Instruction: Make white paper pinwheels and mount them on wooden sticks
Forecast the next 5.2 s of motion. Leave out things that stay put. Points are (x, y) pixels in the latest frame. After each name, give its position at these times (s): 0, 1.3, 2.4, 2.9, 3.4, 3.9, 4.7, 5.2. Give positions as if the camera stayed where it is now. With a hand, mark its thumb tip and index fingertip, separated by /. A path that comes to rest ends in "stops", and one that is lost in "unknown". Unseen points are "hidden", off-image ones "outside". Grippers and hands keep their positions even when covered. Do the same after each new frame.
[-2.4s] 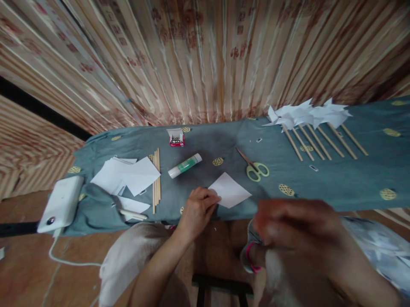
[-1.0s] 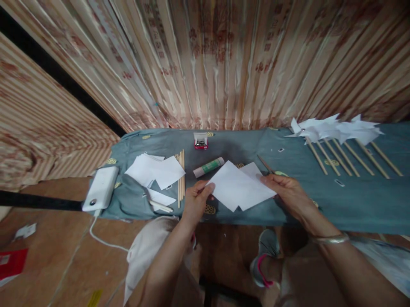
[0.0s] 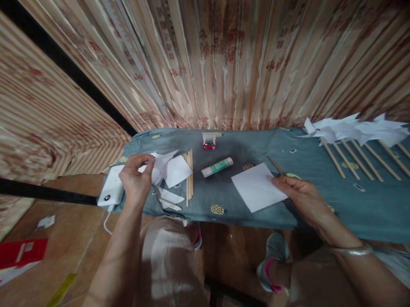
right hand: (271, 181)/(271, 186) (271, 182)/(270, 186) (277, 204)/(272, 198) (272, 192)/(270, 194) (272, 190)/(272, 193) (273, 189)/(273, 194) (271, 191)/(271, 192) (269, 194)/(270, 189)

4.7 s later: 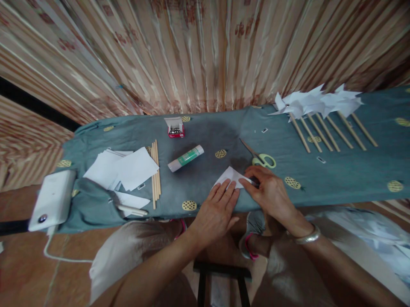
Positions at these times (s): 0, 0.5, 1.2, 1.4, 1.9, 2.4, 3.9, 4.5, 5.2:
white paper square: (231, 177) (232, 177) (231, 181) (231, 180) (232, 180) (227, 175) (218, 187) (215, 186) (214, 185)
left hand: (240, 219)/(239, 191) (238, 218)/(239, 190) (217, 217)/(221, 193) (217, 218)/(220, 194) (212, 220)/(215, 197) (214, 213)/(211, 188) (211, 200)/(214, 200) (205, 195)/(206, 182) (204, 197)/(209, 190)
right hand: (242, 178)/(243, 179) (241, 181)/(242, 176) (246, 184)/(248, 175) (248, 183)/(249, 176) (261, 181)/(251, 176) (242, 181)/(240, 180) (233, 192)/(230, 194) (227, 181)/(228, 185) (226, 184)/(229, 187)

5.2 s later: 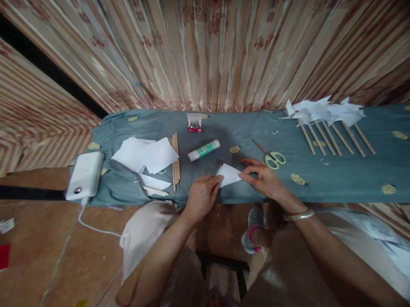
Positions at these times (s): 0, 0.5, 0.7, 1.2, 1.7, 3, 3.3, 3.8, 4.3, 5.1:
white paper square: (228, 175) (228, 178) (228, 179) (235, 176) (234, 183) (232, 176) stops
left hand: (219, 184)/(223, 179) (220, 187)/(222, 182) (220, 188)/(222, 183) (223, 183)/(226, 173) (225, 191)/(230, 191) (222, 180)/(226, 175) stops
right hand: (239, 175)/(241, 178) (239, 176)/(242, 180) (238, 176)/(243, 180) (247, 178)/(251, 182) (246, 189)/(243, 190) (242, 174)/(245, 178) stops

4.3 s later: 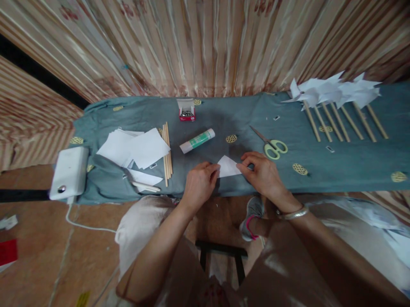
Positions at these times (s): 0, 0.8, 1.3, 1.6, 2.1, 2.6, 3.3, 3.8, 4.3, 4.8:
white paper square: (227, 167) (228, 167) (231, 165) (231, 166) (228, 168) (223, 168) (220, 169) (225, 167) (232, 166) (247, 166)
left hand: (217, 172)/(220, 170) (219, 171)/(221, 170) (226, 172)/(222, 171) (229, 173)/(221, 170) (219, 175)/(216, 169) (204, 177)/(207, 173) (203, 178)/(206, 174) (199, 177)/(206, 174) (220, 159)/(221, 172) (237, 156)/(233, 170)
right hand: (238, 164)/(242, 169) (238, 164)/(241, 168) (231, 170)/(236, 162) (232, 171)/(236, 161) (249, 170)/(248, 162) (254, 170)/(251, 163) (232, 168)/(235, 169) (239, 168)/(241, 171) (248, 169)/(249, 171) (261, 166)/(257, 170)

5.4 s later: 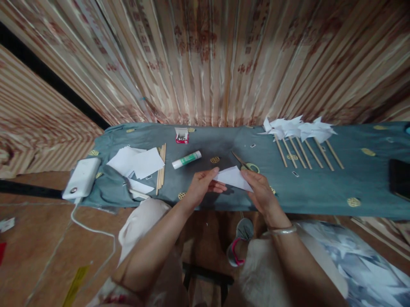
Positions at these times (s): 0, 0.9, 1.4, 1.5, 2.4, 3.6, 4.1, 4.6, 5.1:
white paper square: (233, 177) (230, 175) (228, 177) (227, 176) (215, 141) (212, 137) (214, 139) stops
green-handled scissors: (246, 165) (246, 165) (246, 166) (246, 166) (245, 168) (223, 176) stops
left hand: (221, 166)/(223, 179) (224, 173)/(222, 173) (220, 176)/(217, 180) (217, 174)/(215, 180) (206, 141)/(204, 149) (204, 138)/(202, 147) (205, 140)/(205, 148) stops
right hand: (240, 171)/(237, 179) (237, 174)/(233, 178) (232, 171)/(234, 169) (236, 167)/(235, 167) (247, 172)/(248, 168) (221, 184)/(215, 176) stops

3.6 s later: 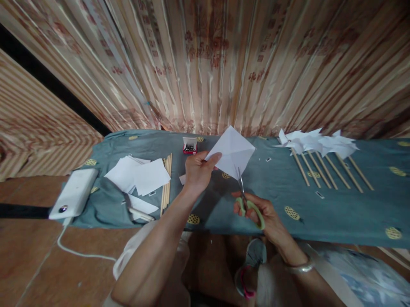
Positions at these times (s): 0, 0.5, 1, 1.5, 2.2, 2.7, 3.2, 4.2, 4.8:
white paper square: (231, 153) (234, 154) (234, 155) (233, 155) (233, 155) (235, 157) (235, 158) stops
left hand: (222, 154)/(219, 163) (223, 155)/(222, 164) (224, 155)/(222, 164) (224, 156)/(222, 164) (223, 156)/(222, 164) (224, 157)/(222, 166) (225, 159)/(222, 167) (227, 161)/(223, 171) (227, 160)/(223, 170)

